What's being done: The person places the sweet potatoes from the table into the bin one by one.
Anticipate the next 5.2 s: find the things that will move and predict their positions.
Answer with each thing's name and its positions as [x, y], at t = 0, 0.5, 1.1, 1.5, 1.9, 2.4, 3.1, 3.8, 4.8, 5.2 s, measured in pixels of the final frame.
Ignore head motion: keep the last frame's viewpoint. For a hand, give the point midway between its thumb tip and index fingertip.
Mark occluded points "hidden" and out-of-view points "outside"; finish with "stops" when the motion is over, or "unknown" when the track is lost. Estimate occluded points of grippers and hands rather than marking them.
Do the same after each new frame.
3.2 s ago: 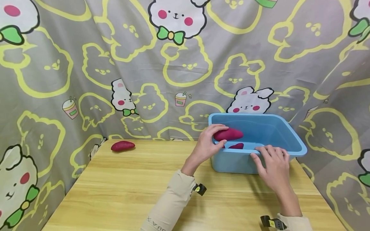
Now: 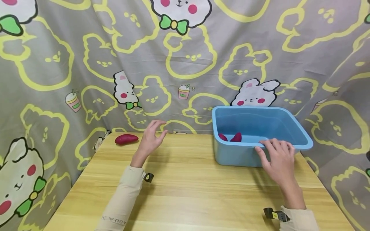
purple sweet potato: [126, 139] [126, 139] [126, 139] [126, 139] [126, 139] [132, 138] [132, 140] [128, 142] [131, 139] [135, 139]
left hand: [166, 127] [157, 128] [149, 128] [143, 129] [137, 130] [134, 135] [130, 140] [127, 141] [130, 137] [133, 135]

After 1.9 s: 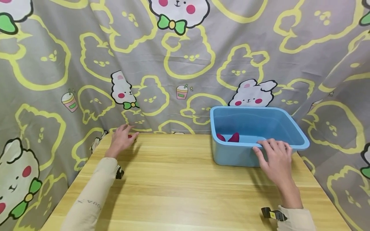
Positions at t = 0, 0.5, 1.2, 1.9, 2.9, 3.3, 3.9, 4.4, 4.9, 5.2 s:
purple sweet potato: [128, 137] [131, 139] [130, 140] [126, 142] [130, 140] [133, 139] [131, 137] [136, 136] [144, 138] [145, 137]
left hand: [135, 130] [131, 136] [127, 140] [125, 141] [128, 137] [131, 135] [130, 132] [134, 132] [139, 131] [141, 131]

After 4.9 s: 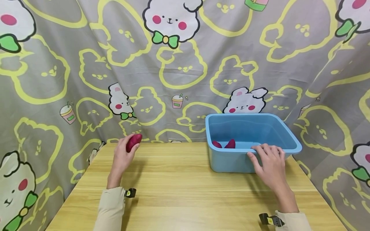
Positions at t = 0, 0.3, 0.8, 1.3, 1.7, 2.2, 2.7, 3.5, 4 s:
purple sweet potato: [134, 142] [135, 142] [140, 141] [142, 139] [146, 138] [152, 138] [157, 137] [167, 136] [173, 137]
left hand: [135, 140] [137, 139] [142, 138] [145, 136] [150, 136] [156, 135] [161, 135] [171, 133] [175, 133]

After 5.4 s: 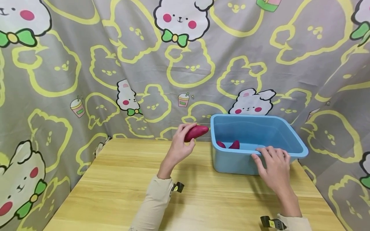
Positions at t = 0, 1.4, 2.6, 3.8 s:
purple sweet potato: [196, 133] [216, 130] [230, 136] [229, 144]
left hand: [196, 132] [217, 130] [233, 134] [228, 140]

